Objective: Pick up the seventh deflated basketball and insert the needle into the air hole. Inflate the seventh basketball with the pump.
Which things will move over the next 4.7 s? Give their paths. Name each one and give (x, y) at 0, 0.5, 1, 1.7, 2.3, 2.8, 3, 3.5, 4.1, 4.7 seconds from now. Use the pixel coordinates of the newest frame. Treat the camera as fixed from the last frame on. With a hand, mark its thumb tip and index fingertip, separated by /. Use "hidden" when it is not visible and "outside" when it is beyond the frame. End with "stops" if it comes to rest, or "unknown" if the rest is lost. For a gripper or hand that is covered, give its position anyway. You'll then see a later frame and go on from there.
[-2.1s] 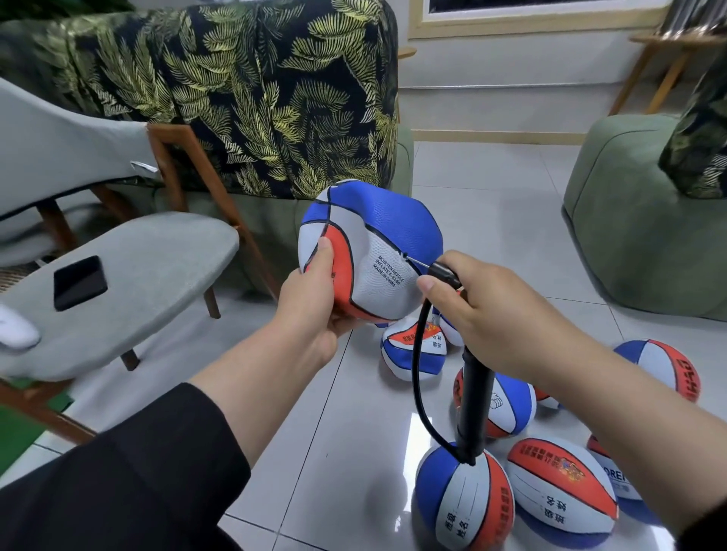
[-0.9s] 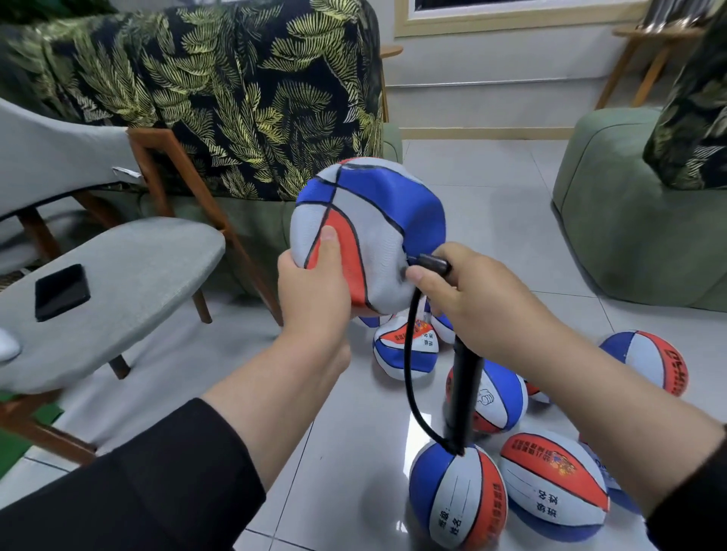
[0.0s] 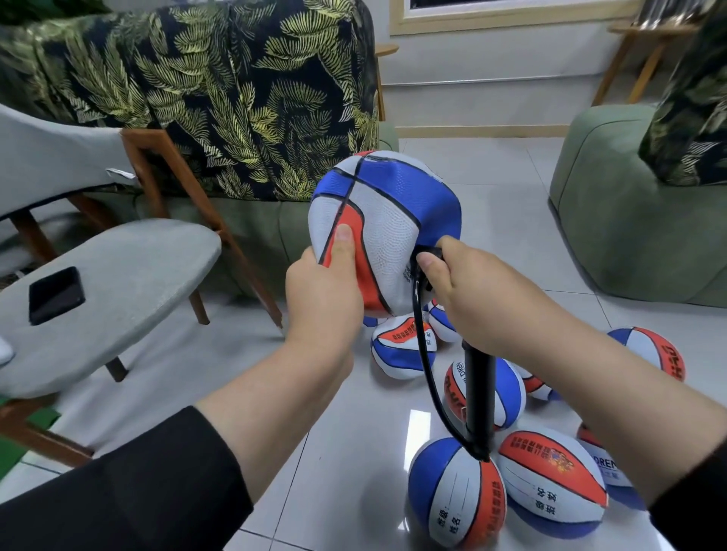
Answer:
red, white and blue basketball: (385, 231) (329, 276) (298, 374) (353, 426) (335, 424) stops
black hand pump: (479, 384) (437, 372) (408, 413) (390, 363) (390, 369) (401, 384) (403, 388) (397, 414) (398, 417) (388, 410)
left hand: (337, 218)/(346, 249) (302, 266)/(314, 282) (286, 373)/(283, 377) (351, 417)/(350, 432) (350, 343)/(376, 358) (387, 341)/(402, 362) (392, 345)/(406, 367) (384, 383)/(395, 392) (359, 377)/(374, 386) (354, 367)/(364, 375)
right hand: (423, 252)/(449, 280) (399, 259)/(417, 275) (439, 345)/(432, 349) (438, 344)/(439, 346) (435, 348)/(433, 351) (449, 378)/(441, 403) (448, 394)/(442, 416) (454, 394)/(437, 414) (473, 393)/(457, 409) (446, 408)/(442, 421)

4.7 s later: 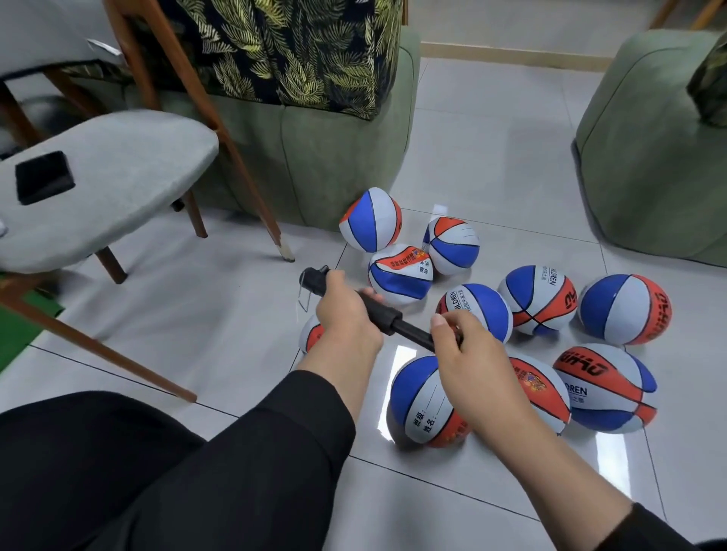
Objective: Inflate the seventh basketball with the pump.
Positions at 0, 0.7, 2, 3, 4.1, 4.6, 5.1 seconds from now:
black hand pump: (381, 314) (393, 328) (399, 330) (395, 329) (376, 315) (398, 325) (391, 321)
left hand: (351, 274)/(360, 283) (385, 299)/(390, 303) (378, 297)/(380, 299) (382, 300)/(385, 304) (333, 267)/(339, 280) (371, 290)/(374, 292) (361, 282)/(361, 285)
right hand: (438, 312)/(432, 326) (437, 318)/(434, 355) (467, 326)/(448, 340) (445, 325)/(432, 335) (479, 315)/(464, 324) (465, 316)/(447, 328) (464, 320)/(446, 329)

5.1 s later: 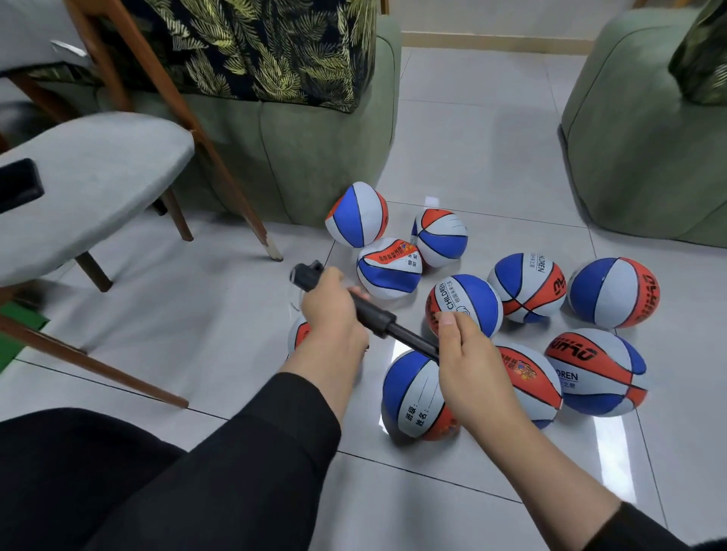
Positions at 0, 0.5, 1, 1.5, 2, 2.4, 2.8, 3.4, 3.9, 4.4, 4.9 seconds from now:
black hand pump: (375, 317) (382, 328) (379, 320) (375, 325) (385, 322) (374, 326) (386, 323) (387, 327) (370, 329) (390, 326) (381, 331)
left hand: (344, 279)/(344, 282) (368, 299)/(372, 302) (346, 280)/(348, 284) (347, 285)/(347, 290) (370, 292)/(375, 294) (339, 286)/(339, 290) (371, 293)/(376, 296) (366, 292)/(371, 298) (339, 284)/(339, 289) (377, 294)/(384, 300) (356, 289)/(360, 295)
right hand: (446, 312)/(430, 323) (433, 318)/(419, 342) (454, 311)/(436, 324) (439, 314)/(434, 345) (439, 307)/(429, 340) (453, 317)/(438, 338) (437, 311)/(425, 341) (451, 321)/(431, 330) (447, 326)/(436, 322) (443, 323)/(430, 318) (446, 333)/(438, 325)

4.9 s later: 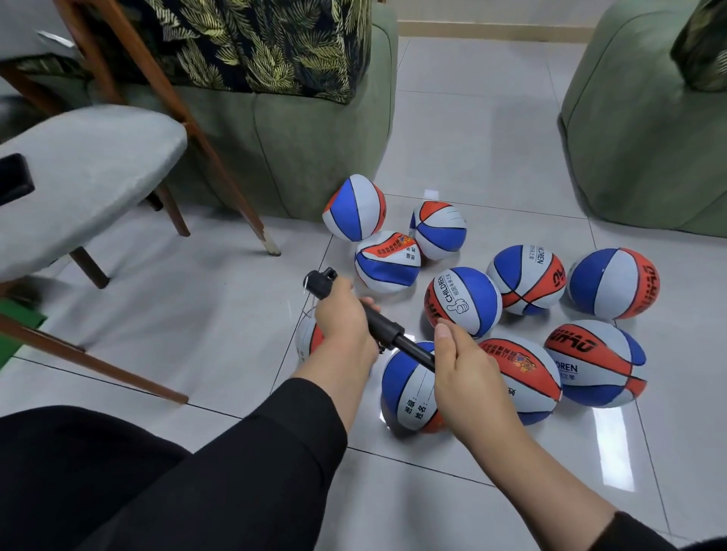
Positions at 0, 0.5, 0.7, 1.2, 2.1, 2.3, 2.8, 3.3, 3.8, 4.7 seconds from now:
black hand pump: (378, 325) (373, 322) (365, 317) (380, 318) (371, 324) (367, 323) (377, 311) (386, 318) (359, 316) (365, 314)
left hand: (353, 283)/(357, 289) (352, 281)/(354, 287) (328, 270)/(330, 275) (365, 284)/(371, 290) (345, 282)/(346, 289) (335, 276)/(335, 282) (358, 272)/(361, 280) (365, 281)/(371, 288) (316, 268)/(318, 274) (329, 268)/(330, 275)
right hand: (444, 327)/(436, 318) (430, 323)/(428, 309) (445, 320)/(442, 306) (424, 309)/(417, 304) (431, 323)/(434, 304) (439, 327)/(442, 308) (429, 315)/(420, 308) (443, 308)/(430, 323) (448, 322)/(448, 301) (449, 315)/(453, 290)

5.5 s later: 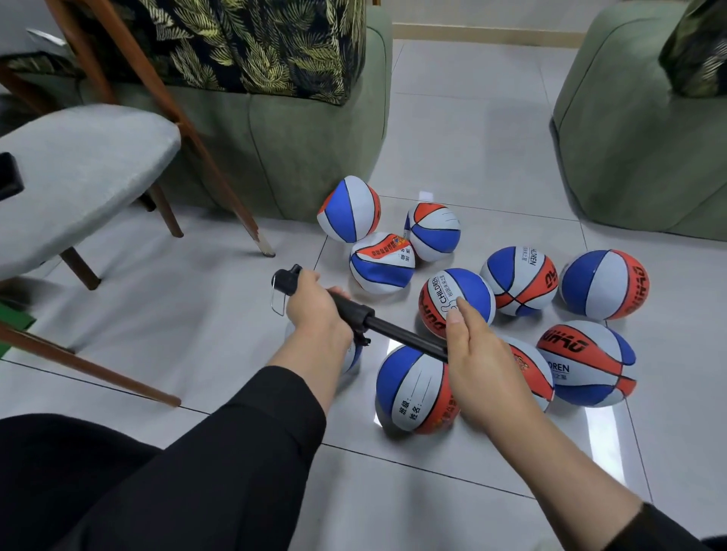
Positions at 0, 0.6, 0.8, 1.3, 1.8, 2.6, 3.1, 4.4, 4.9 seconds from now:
left hand: (324, 278)/(326, 283) (352, 278)/(355, 283) (318, 275)/(319, 281) (357, 286)/(363, 293) (336, 280)/(338, 287) (357, 284)/(369, 293) (314, 271)/(317, 278) (312, 274)/(318, 280) (360, 283)/(368, 292)
right hand: (455, 312)/(455, 292) (431, 301)/(423, 293) (453, 303)/(452, 287) (430, 308)/(421, 298) (441, 308)/(442, 289) (428, 300)/(416, 295) (449, 307)/(447, 288) (452, 311)/(443, 299) (427, 295)/(415, 299)

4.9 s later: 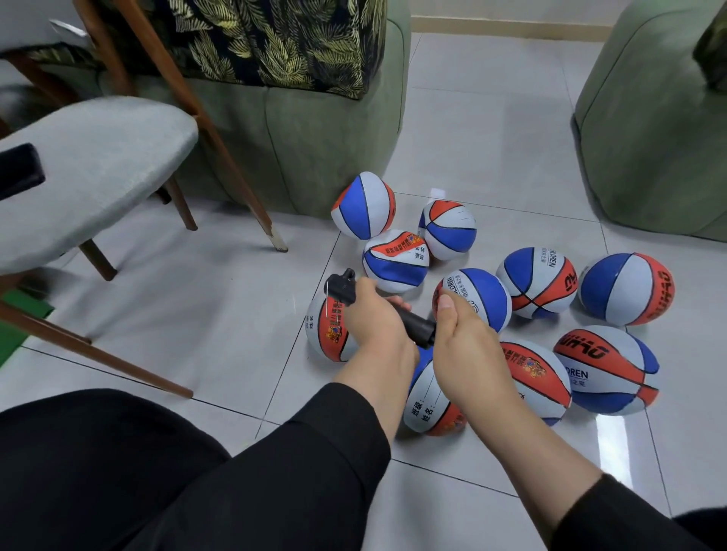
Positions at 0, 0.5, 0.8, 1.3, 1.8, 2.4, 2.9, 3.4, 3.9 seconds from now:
black hand pump: (393, 315) (386, 314) (383, 316) (391, 318) (387, 319) (380, 319) (390, 312) (378, 315) (383, 314)
left hand: (378, 282)/(385, 292) (353, 271)/(356, 280) (342, 271)/(346, 280) (376, 284)/(384, 294) (368, 280)/(370, 288) (338, 272)/(339, 280) (373, 275)/(379, 286) (340, 268)/(343, 278) (354, 271)/(360, 281)
right hand: (447, 297)/(434, 300) (468, 309)/(463, 293) (482, 310)/(472, 298) (445, 306)/(435, 296) (441, 312)/(442, 295) (481, 318)/(472, 302) (451, 305)/(434, 303) (455, 303)/(454, 284) (454, 310)/(444, 299)

